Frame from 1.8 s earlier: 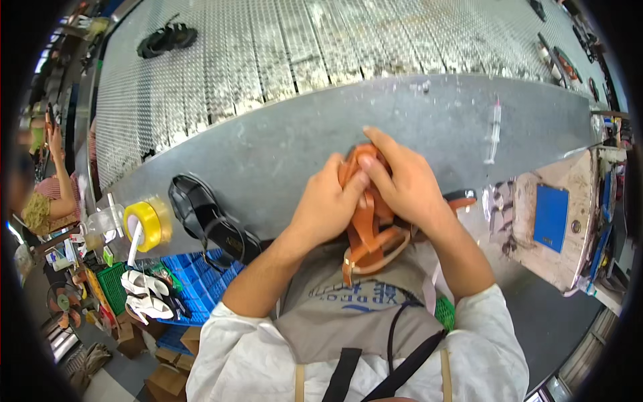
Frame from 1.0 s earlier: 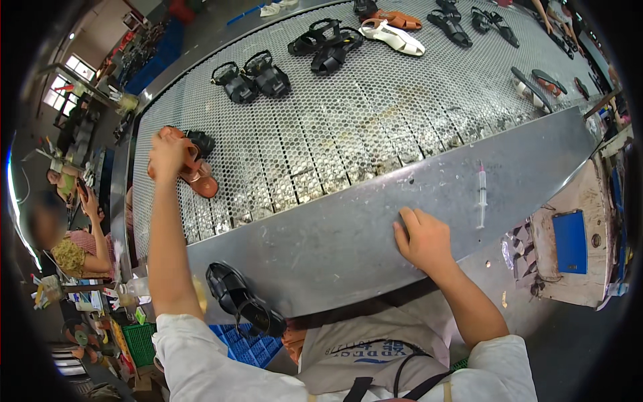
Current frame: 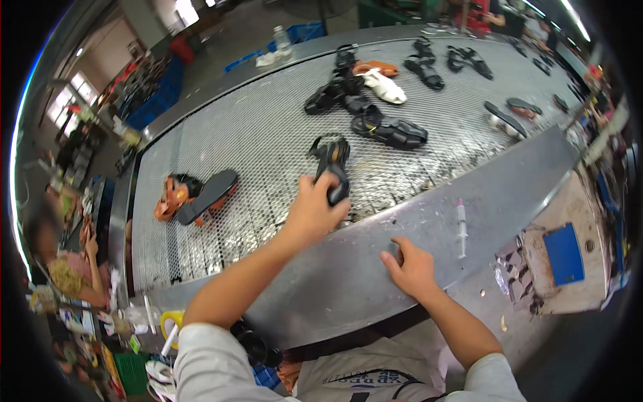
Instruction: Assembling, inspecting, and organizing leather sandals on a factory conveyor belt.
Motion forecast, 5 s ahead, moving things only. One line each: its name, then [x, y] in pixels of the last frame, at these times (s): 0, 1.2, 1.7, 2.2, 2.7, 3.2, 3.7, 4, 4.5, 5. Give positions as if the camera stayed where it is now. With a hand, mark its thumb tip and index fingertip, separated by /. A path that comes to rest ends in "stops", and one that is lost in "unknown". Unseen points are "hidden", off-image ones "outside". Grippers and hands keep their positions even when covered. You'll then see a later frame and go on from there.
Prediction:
black leather sandal: [333, 167] [373, 339] [365, 353] [350, 362] [345, 339] [332, 356] [322, 350] [269, 270] [220, 260] [220, 260]
tan leather sandal with yellow sticker: hidden hidden [241, 301] [241, 301] [241, 301] [241, 301] [241, 301] [248, 283] [300, 318] [293, 326]
left hand: [345, 209]/[335, 187] [342, 342]/[343, 343] [347, 348]/[351, 344] [352, 334]/[362, 336] [331, 346]/[360, 333] [336, 357]/[336, 356] [330, 361]/[326, 359] [261, 306]/[246, 283] [306, 360]/[302, 347] [289, 315]/[278, 290]
right hand: [386, 254]/[392, 246] [399, 321]/[408, 309] [392, 334]/[404, 323] [373, 354]/[377, 352] [371, 339]/[371, 334] [398, 342]/[392, 330] [400, 308]/[407, 304] [352, 254]/[323, 260] [301, 303]/[301, 302] [317, 315]/[308, 299]

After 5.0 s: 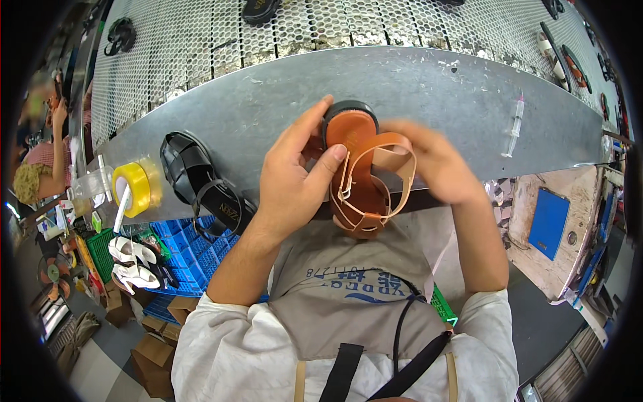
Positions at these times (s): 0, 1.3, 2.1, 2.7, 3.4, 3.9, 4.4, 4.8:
tan leather sandal with yellow sticker: [360, 171] [359, 162] [356, 151] [359, 152] [364, 148] [374, 148] stops
left hand: [343, 150]/[330, 102] [356, 121]/[360, 79] [357, 103]/[356, 72] [358, 99]/[354, 65] [366, 86]/[362, 69] [376, 81]/[375, 70] [377, 79]/[375, 66] [379, 77]/[378, 67]
right hand: [391, 160]/[373, 131] [364, 133]/[374, 91] [362, 117]/[368, 75] [365, 114]/[373, 75] [372, 92]/[379, 73] [382, 84]/[385, 74] stops

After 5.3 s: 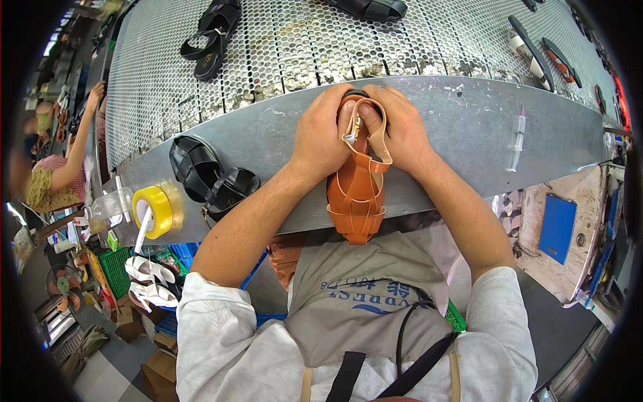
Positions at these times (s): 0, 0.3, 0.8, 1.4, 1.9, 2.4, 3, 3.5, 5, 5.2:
tan leather sandal with yellow sticker: [357, 169] [359, 169] [363, 167] [364, 166] [367, 164] [203, 211] [192, 212] stops
tan leather sandal: hidden hidden hidden hidden hidden hidden outside outside [365, 97] [346, 127]
black leather sandal: hidden hidden hidden hidden hidden outside outside [380, 33] [398, 37] [398, 37]
black leather sandal: hidden hidden hidden hidden hidden hidden outside [429, 25] [436, 18] [436, 18]
left hand: [355, 102]/[353, 91] [356, 102]/[354, 91] [360, 102]/[358, 91] [359, 101]/[356, 86] [362, 106]/[356, 87] [152, 163]/[150, 149] [219, 22]/[213, 8] [400, 6]/outside [220, 43]/[271, 27] [239, 75]/[278, 56]
right hand: [361, 106]/[365, 97] [363, 106]/[367, 95] [366, 106]/[369, 96] [365, 105]/[366, 90] [382, 100]/[373, 89] [392, 109]/[390, 100] [374, 135]/[374, 128] [373, 180]/[374, 173] [451, 86]/[373, 103] [439, 106]/[352, 125]

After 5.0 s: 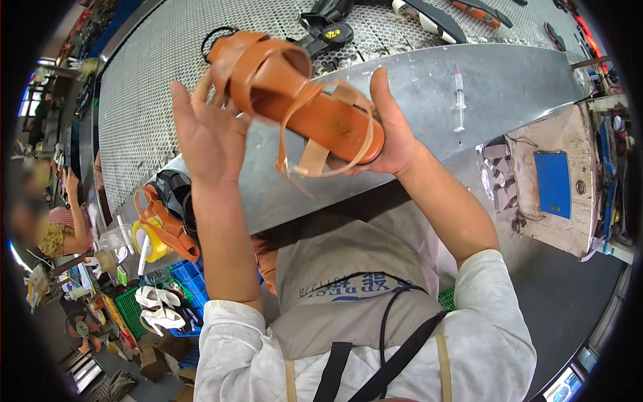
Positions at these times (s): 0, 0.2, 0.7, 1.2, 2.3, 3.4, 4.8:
black leather sandal: [220, 42] [220, 42] [220, 42] [220, 42] [220, 42] [339, 232] [343, 245]
tan leather sandal: [296, 100] [285, 130] [351, 214] [373, 227] [171, 93] [153, 114] hidden
left hand: [178, 84]/[218, 61] [198, 107]/[229, 84] [329, 217]/[337, 203] [355, 219]/[367, 228] [151, 133]/[173, 116] [304, 250]/[300, 220] [324, 257]/[325, 248]
right hand: [386, 70]/[312, 105] [372, 90]/[305, 129] [367, 217]/[382, 204] [387, 237]/[406, 237] [407, 156]/[412, 138] [395, 227]/[394, 220] [373, 229]/[370, 215]

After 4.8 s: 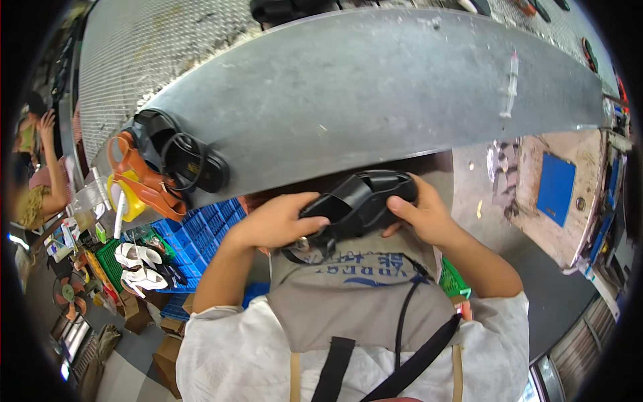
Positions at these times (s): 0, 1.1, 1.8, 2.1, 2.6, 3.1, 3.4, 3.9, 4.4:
black leather sandal: [352, 211] [131, 20] stops
black leather sandal: [296, 8] outside [384, 54] [360, 185] [369, 195] [367, 167] [364, 176] [355, 161] [125, 7]
left hand: [327, 223]/[326, 211] outside [319, 83]/[336, 38] [310, 208]/[323, 193] [343, 196]/[322, 178] [333, 159]/[339, 137] [331, 160]/[337, 136] [343, 163]/[345, 156] [113, 22]/outside
right hand: [389, 196]/[383, 178] [352, 189]/[346, 191] [503, 97]/[485, 76] [432, 180]/[471, 125] [394, 185]/[407, 174] [382, 158]/[396, 149] [378, 151]/[402, 154] [375, 172]/[373, 161] [445, 129]/[453, 113]

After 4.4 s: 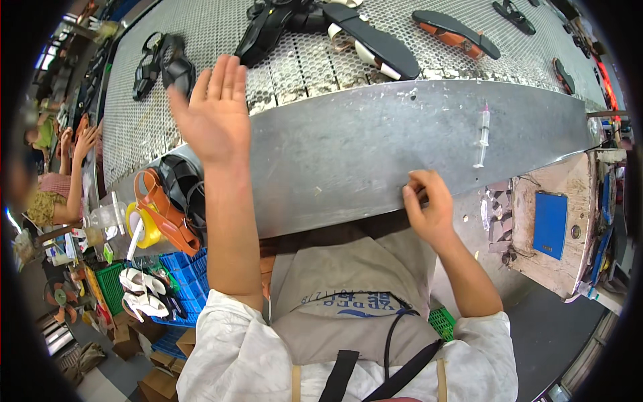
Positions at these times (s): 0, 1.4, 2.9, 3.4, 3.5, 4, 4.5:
black leather sandal: [178, 66] [163, 24] stops
black leather sandal: [266, 30] [306, 54] [370, 260] [379, 242] [378, 234] [339, 207] [361, 241]
left hand: [178, 85]/[209, 68] [333, 80]/[358, 40] [342, 262]/[335, 259] [342, 235]/[344, 239] [342, 226]/[347, 230] [329, 195]/[354, 189] [318, 234]/[336, 236]
right hand: [409, 187]/[414, 174] [386, 170]/[388, 160] [397, 260]/[397, 244] [397, 230]/[411, 217] [398, 220]/[411, 208] [378, 252]/[370, 231] [410, 227]/[411, 228]

